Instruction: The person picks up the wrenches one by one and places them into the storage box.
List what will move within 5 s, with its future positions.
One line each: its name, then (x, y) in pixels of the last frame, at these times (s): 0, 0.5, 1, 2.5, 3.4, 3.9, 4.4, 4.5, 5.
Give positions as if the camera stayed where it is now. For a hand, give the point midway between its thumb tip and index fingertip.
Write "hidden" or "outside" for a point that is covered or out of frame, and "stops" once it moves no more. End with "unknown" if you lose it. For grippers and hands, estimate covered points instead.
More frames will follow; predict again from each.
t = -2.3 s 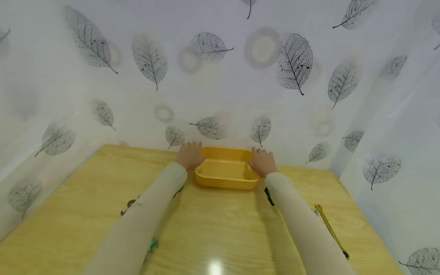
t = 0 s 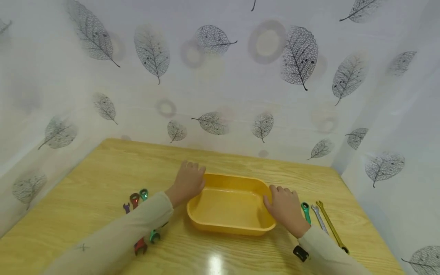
right hand: (267, 194) (269, 196) (268, 197) (327, 208) (326, 220) (326, 222) unknown

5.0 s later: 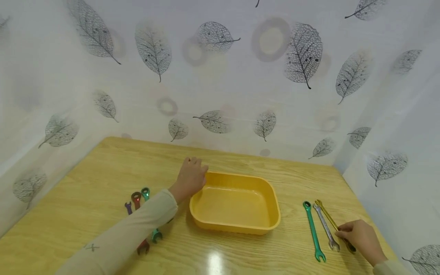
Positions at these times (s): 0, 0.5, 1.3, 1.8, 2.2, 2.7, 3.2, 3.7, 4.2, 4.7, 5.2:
gold wrench: (334, 225) (336, 224) (336, 222) (339, 218) (341, 214) (338, 189) (295, 172) (256, 176) (235, 184) (229, 186) (228, 187)
right hand: (335, 234) (341, 237) (341, 232) (347, 226) (351, 221) (345, 197) (304, 179) (266, 181) (246, 186) (236, 188) (233, 188)

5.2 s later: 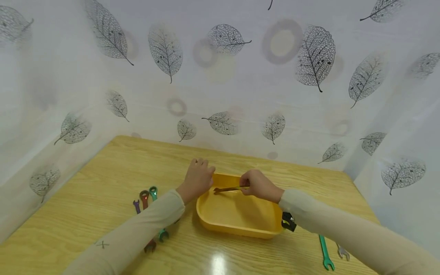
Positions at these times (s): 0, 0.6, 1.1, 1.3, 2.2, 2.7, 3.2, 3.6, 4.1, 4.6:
right hand: (240, 191) (245, 189) (244, 195) (246, 191) (241, 191) (245, 194) (265, 188) (287, 185) (304, 189) (316, 196)

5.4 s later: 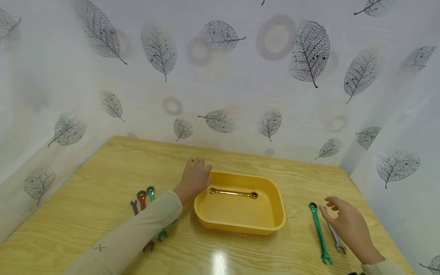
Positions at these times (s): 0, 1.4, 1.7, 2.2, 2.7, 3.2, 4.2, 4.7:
right hand: (323, 206) (326, 218) (328, 220) (326, 220) (326, 221) (328, 227) (332, 236) (333, 237)

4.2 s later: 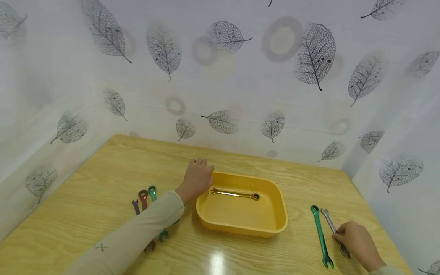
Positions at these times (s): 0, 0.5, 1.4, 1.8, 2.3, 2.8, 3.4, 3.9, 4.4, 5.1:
silver wrench: (335, 231) (335, 232) (336, 230) (336, 230) (338, 230) (344, 227) (357, 213) (354, 197) (330, 181) (283, 175)

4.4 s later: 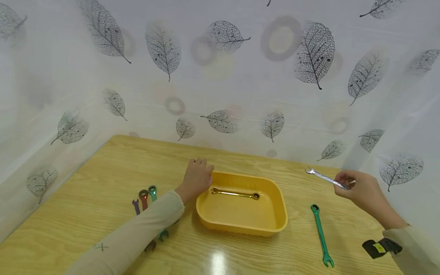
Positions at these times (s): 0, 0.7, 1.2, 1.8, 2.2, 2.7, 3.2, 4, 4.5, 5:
silver wrench: (330, 180) (283, 174) (257, 181) (242, 186) (236, 190) (232, 192) (231, 193) (230, 198) stops
right hand: (337, 186) (289, 179) (264, 185) (246, 190) (239, 193) (235, 195) (233, 195) (235, 198) (234, 199) (233, 201)

